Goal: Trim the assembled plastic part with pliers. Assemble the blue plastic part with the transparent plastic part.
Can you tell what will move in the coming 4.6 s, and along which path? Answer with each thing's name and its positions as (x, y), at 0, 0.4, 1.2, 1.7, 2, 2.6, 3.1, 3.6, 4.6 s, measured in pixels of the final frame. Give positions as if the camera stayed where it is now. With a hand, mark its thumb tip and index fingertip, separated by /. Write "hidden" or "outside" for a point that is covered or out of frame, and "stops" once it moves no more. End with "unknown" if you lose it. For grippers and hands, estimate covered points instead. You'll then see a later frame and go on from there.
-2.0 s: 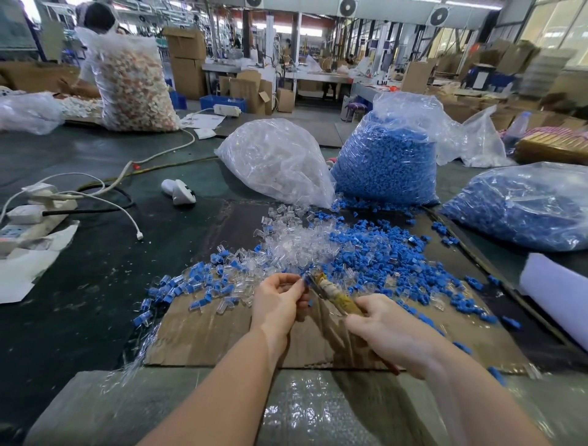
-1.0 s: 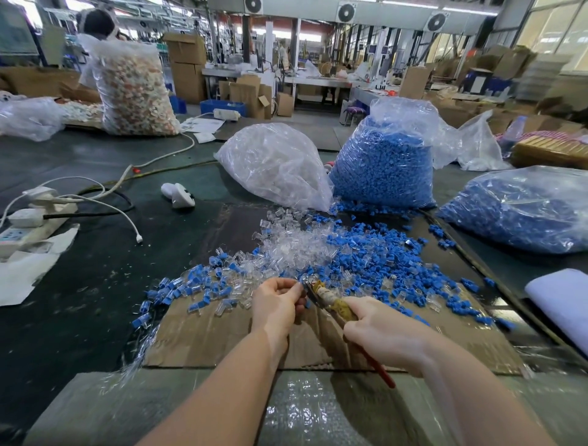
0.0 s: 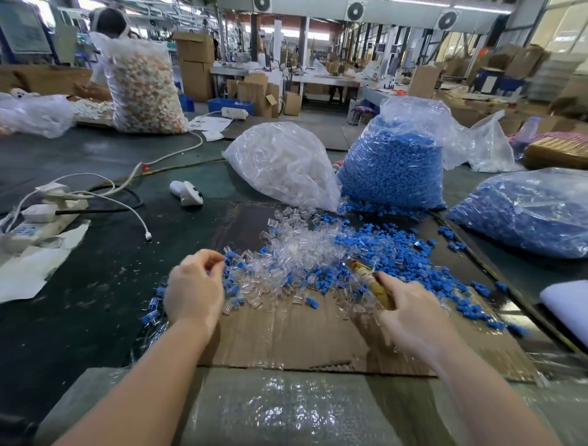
pliers with yellow and red handles: (378, 289) (397, 295) (408, 310) (408, 310) (408, 310) (408, 310) (408, 310) (408, 310) (359, 291)
small blue plastic part: hidden hidden (311, 299) (329, 295) (329, 300) (326, 306) (323, 306) (323, 306) (307, 283)
small transparent plastic part: hidden hidden (289, 297) (310, 293) (319, 299) (321, 304) (318, 304) (318, 304) (304, 284)
left hand: (218, 257)/(223, 257) (228, 266)/(233, 256) (289, 298)/(292, 283) (312, 292)/(314, 285) (317, 301)/(321, 293) (320, 306)/(327, 304) (317, 301)/(324, 299) (320, 303)/(321, 301) (308, 286)/(307, 284)
right hand: (382, 302)/(376, 263) (386, 299)/(405, 271) (313, 291)/(310, 288) (330, 295)/(330, 291) (335, 307)/(333, 303) (327, 309)/(335, 317) (320, 312)/(321, 300) (330, 310)/(335, 291) (353, 295)/(364, 314)

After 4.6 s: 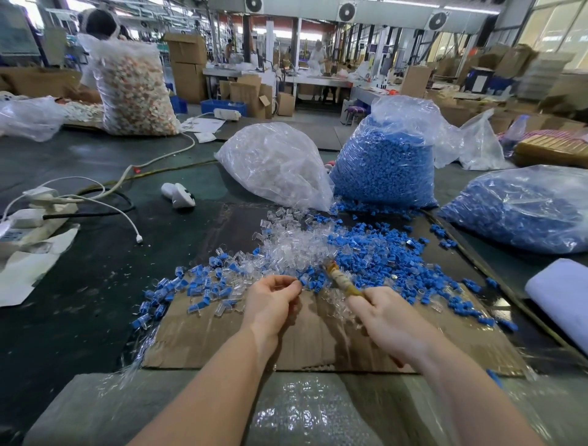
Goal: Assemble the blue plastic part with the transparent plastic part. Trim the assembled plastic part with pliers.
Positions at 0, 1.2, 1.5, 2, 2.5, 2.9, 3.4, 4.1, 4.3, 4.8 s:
pliers with yellow and red handles: (350, 290) (337, 304) (336, 306) (369, 287) (391, 297) (388, 291) (395, 306) stops
small blue plastic part: (300, 283) (301, 282) (300, 282) (223, 270) hidden hidden hidden hidden hidden hidden
small transparent plastic part: (296, 284) (297, 283) (297, 283) (220, 271) hidden hidden hidden hidden hidden hidden
left hand: (300, 286)/(299, 284) (295, 282)/(296, 280) (296, 284)/(297, 281) (217, 266)/(222, 264) (249, 275)/(254, 266) (300, 293)/(299, 276) (303, 296)/(300, 274) (304, 301)/(304, 283) (303, 301)/(303, 287) (294, 296)/(302, 283)
right hand: (344, 294)/(355, 312) (343, 327)/(336, 327) (338, 317)/(337, 324) (360, 304)/(367, 276) (375, 298)/(399, 283) (371, 290)/(388, 270) (352, 282)/(348, 279) (335, 279)/(336, 283) (324, 293)/(325, 297) (329, 299)/(324, 294)

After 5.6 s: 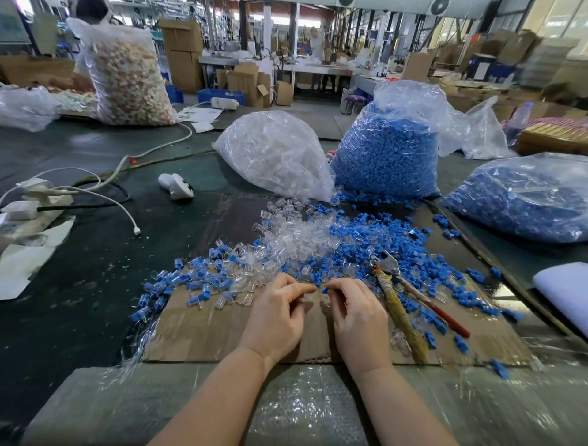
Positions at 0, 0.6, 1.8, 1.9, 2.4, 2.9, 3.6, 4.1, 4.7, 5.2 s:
pliers with yellow and red handles: (404, 299) (404, 299) (404, 299) (404, 299) (394, 285) (389, 276) (332, 303) (334, 300) (336, 301) (365, 279)
small blue plastic part: (325, 290) (317, 287) (311, 296) (311, 296) (306, 293) (300, 280) (293, 274) (295, 272) (297, 270) (245, 259)
small transparent plastic part: (304, 295) (303, 290) (305, 295) (305, 295) (301, 292) (297, 281) (289, 275) (291, 273) (294, 271) (242, 260)
left hand: (309, 297)/(318, 280) (302, 291)/(305, 290) (307, 293)/(312, 288) (306, 294)/(311, 288) (302, 292)/(306, 287) (295, 283)/(299, 277) (286, 274)/(289, 268) (289, 273)/(291, 268) (292, 272)/(294, 265) (241, 255)/(242, 254)
right hand: (331, 291)/(328, 288) (323, 290)/(325, 294) (310, 301)/(318, 306) (309, 302)/(317, 307) (382, 290)/(412, 282) (379, 276)/(395, 288) (332, 325)/(327, 320) (336, 326)/(337, 319) (339, 320)/(334, 323) (364, 305)/(359, 278)

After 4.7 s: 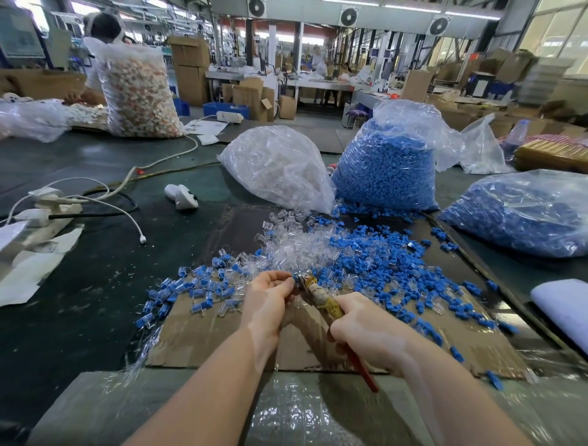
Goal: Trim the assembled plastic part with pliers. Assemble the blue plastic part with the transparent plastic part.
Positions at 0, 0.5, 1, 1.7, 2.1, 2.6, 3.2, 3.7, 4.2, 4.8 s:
pliers with yellow and red handles: (331, 307) (360, 288) (392, 295) (396, 306) stops
small blue plastic part: (297, 280) (246, 267) hidden hidden hidden hidden hidden hidden hidden hidden
small transparent plastic part: (293, 280) (244, 268) hidden hidden hidden hidden hidden hidden hidden hidden
small blue plastic part: hidden hidden hidden hidden hidden hidden hidden (322, 298) (312, 301) (310, 302)
left hand: (291, 282)/(294, 274) (243, 263)/(244, 263) (211, 267)/(209, 254) (307, 294)/(310, 282) (310, 298)/(314, 284) (307, 299)/(312, 289) (306, 298)/(307, 295) stops
right hand: (336, 328)/(331, 331) (360, 314)/(356, 288) (375, 302)/(399, 293) (334, 285)/(329, 274) (316, 277)/(320, 275) (324, 286)/(318, 287) (324, 286)/(318, 284) (328, 301)/(325, 299) (315, 303)/(318, 308) (306, 310)/(308, 294)

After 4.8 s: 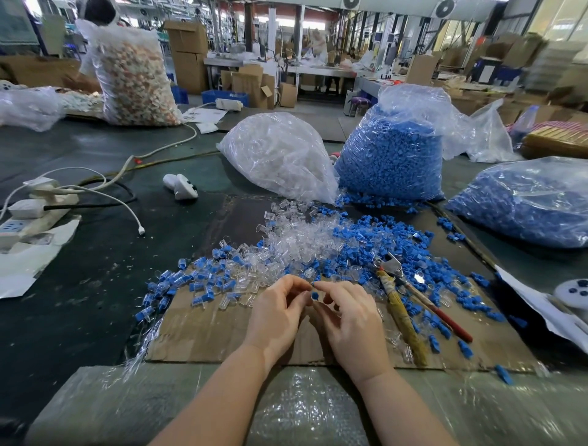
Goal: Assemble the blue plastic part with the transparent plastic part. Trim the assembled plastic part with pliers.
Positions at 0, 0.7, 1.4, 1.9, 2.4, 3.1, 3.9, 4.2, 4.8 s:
pliers with yellow and red handles: (406, 302) (406, 302) (400, 289) (340, 294) (343, 300) (346, 295) (400, 289) (398, 288) (412, 299)
small blue plastic part: (315, 295) (315, 297) (312, 293) (303, 270) (301, 273) (298, 269) hidden hidden hidden
small transparent plastic part: (310, 294) (310, 295) (309, 292) (299, 271) (297, 274) (295, 269) hidden hidden hidden
left hand: (308, 292)/(316, 290) (313, 294)/(315, 292) (309, 292)/(312, 288) (299, 272)/(302, 269) (295, 273)/(296, 271) (294, 268)/(295, 266) (218, 259)/(224, 249) (293, 284)/(300, 275) (314, 284)/(317, 269)
right hand: (312, 304)/(314, 287) (318, 304)/(320, 285) (394, 288)/(421, 289) (331, 298)/(345, 316) (342, 328)/(337, 325) (340, 325)/(333, 316) (381, 292)/(409, 274) (381, 289)/(406, 270) (330, 280)/(314, 269)

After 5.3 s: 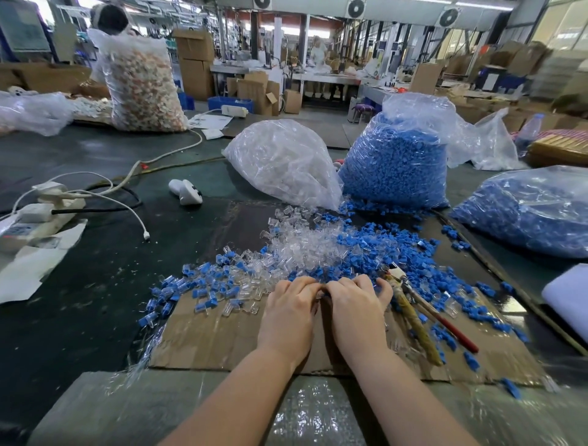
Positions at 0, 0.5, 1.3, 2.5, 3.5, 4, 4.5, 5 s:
pliers with yellow and red handles: (415, 310) (415, 310) (415, 310) (415, 310) (406, 300) (355, 300) (347, 309) (346, 309)
small blue plastic part: hidden (334, 301) (324, 298) (322, 302) (318, 301) (311, 277) (308, 279) (308, 281)
small transparent plastic part: hidden (317, 301) (315, 296) (317, 300) (315, 299) (308, 278) (304, 280) (304, 281)
left hand: (317, 292)/(323, 271) (321, 299)/(321, 295) (313, 295)/(319, 297) (317, 300)/(321, 297) (316, 299)/(317, 295) (308, 279)/(309, 278) (302, 279)/(305, 279) (302, 278)/(304, 277)
right hand: (333, 286)/(323, 291) (343, 309)/(337, 300) (329, 301)/(333, 307) (319, 313)/(320, 299) (407, 317)/(420, 316) (353, 323)/(361, 325) (358, 343)/(346, 332) (357, 346)/(343, 337)

